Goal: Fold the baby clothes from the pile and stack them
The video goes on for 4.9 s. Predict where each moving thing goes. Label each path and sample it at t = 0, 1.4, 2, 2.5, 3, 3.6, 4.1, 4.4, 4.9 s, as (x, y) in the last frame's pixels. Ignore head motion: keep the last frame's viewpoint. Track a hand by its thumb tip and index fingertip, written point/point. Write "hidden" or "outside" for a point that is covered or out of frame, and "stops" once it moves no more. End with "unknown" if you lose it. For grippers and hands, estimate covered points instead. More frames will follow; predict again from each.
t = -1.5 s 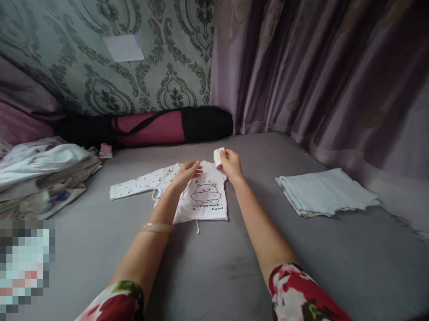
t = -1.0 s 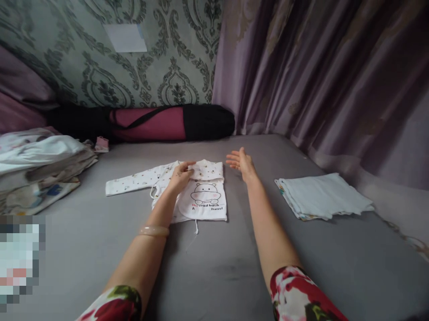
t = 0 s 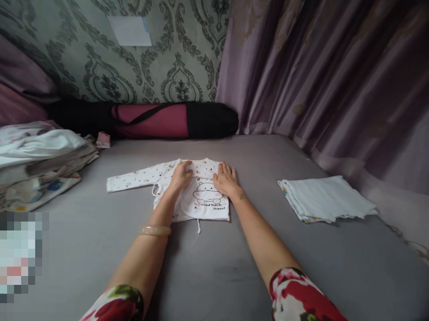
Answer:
white patterned baby shirt: (198, 190) (192, 189) (190, 189) (191, 189) (192, 189) (191, 188) (188, 189) stops
left hand: (190, 171)/(193, 162) (169, 171)/(169, 169) (168, 171)/(168, 168) (167, 171)/(166, 168) (133, 174)/(129, 172) (120, 177)/(119, 178) (136, 147)/(137, 152) (162, 146)/(171, 149) (164, 170)/(168, 160)
right hand: (215, 174)/(221, 164) (204, 169)/(210, 161) (189, 171)/(193, 162) (175, 173)/(181, 161) (172, 174)/(179, 165) (159, 176)/(165, 165) (173, 161)/(169, 164) (194, 155)/(180, 164) (194, 167)/(189, 159)

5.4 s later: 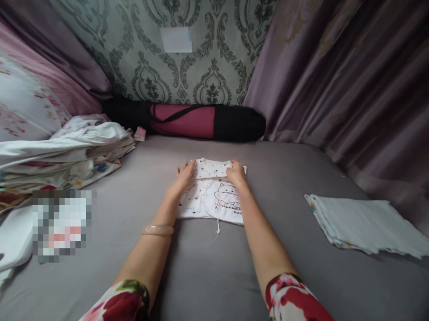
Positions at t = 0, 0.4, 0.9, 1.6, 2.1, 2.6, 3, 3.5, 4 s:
left hand: (192, 174)/(196, 161) (197, 169)/(200, 160) (203, 174)/(200, 165) (183, 169)/(187, 161) (182, 169)/(185, 161) (182, 169)/(185, 161) (181, 170)/(185, 161) (205, 173)/(203, 166) (203, 174)/(201, 168)
right hand: (229, 169)/(228, 161) (223, 166)/(223, 159) (210, 171)/(212, 164) (211, 170)/(215, 162) (198, 172)/(202, 164) (188, 170)/(193, 161) (185, 169)/(189, 161) (220, 170)/(224, 163) (219, 180)/(221, 169)

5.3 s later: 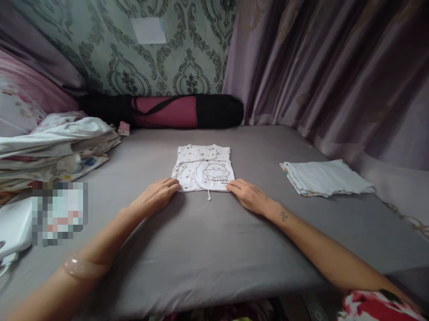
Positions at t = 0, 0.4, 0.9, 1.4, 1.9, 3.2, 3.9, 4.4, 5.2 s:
white patterned baby shirt: (204, 169) (203, 168) (203, 158) (204, 156) stops
left hand: (176, 190)/(182, 193) (175, 184)/(181, 183) (178, 157)/(181, 157) (180, 153)/(183, 154) (180, 156)/(184, 156) (179, 145)/(181, 147) (180, 149)/(180, 151) (180, 148)/(180, 151) (199, 155)/(198, 149)
right hand: (236, 191)/(226, 191) (234, 185)/(227, 185) (230, 157)/(225, 156) (227, 152)/(223, 150) (212, 149)/(210, 151) (207, 149)/(204, 148) (210, 146)/(210, 145) (222, 148)/(219, 144) (201, 157)/(198, 150)

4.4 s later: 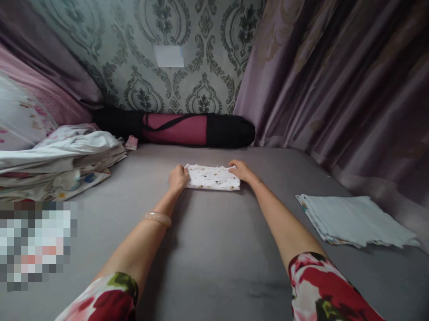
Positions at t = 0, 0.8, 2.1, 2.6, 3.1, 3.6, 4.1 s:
left hand: (186, 169)/(185, 171) (205, 178)/(204, 170) (191, 178)/(190, 170) (188, 177)/(189, 171) (186, 176)/(189, 171) (185, 176)/(190, 172) (176, 170)/(181, 167)
right hand: (229, 170)/(227, 165) (207, 181)/(204, 172) (224, 179)/(229, 171) (213, 175)/(214, 167) (207, 175)/(208, 167) (199, 174)/(201, 167) (191, 174)/(194, 167)

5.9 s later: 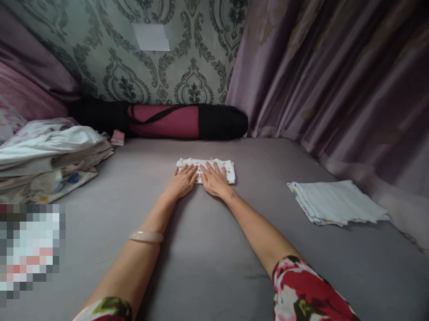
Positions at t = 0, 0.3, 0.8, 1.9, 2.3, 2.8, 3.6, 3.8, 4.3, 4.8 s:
white patterned baby shirt: (205, 172) (204, 172) (206, 172) (203, 172) (206, 169) (208, 174) (205, 196) (205, 195) stops
left hand: (197, 176)/(198, 168) (193, 172)/(193, 164) (190, 172)/(190, 163) (186, 164)/(186, 160) (184, 158)/(184, 155) (175, 168)/(179, 165) (172, 207)/(185, 199) (197, 195)/(204, 185) (204, 192)/(205, 180) (198, 192)/(195, 179)
right hand: (202, 175)/(201, 166) (211, 170)/(215, 162) (221, 169)/(227, 161) (230, 165)/(228, 157) (232, 165)/(225, 159) (239, 170)/(233, 169) (239, 199)/(229, 193) (214, 192)/(214, 177) (206, 194)/(206, 180) (216, 192)/(219, 180)

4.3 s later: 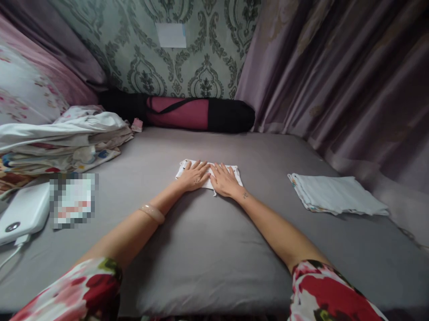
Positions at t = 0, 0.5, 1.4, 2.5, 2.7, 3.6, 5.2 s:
left hand: (209, 174)/(210, 165) (204, 173)/(201, 163) (184, 165)/(186, 160) (176, 160)/(182, 158) (175, 160)/(181, 157) (180, 164)/(178, 161) unknown
right hand: (211, 176)/(211, 165) (219, 175)/(224, 166) (208, 170)/(209, 160) (186, 167)/(190, 159) (177, 166)/(185, 158) (237, 171)/(236, 167) (245, 176)/(246, 178)

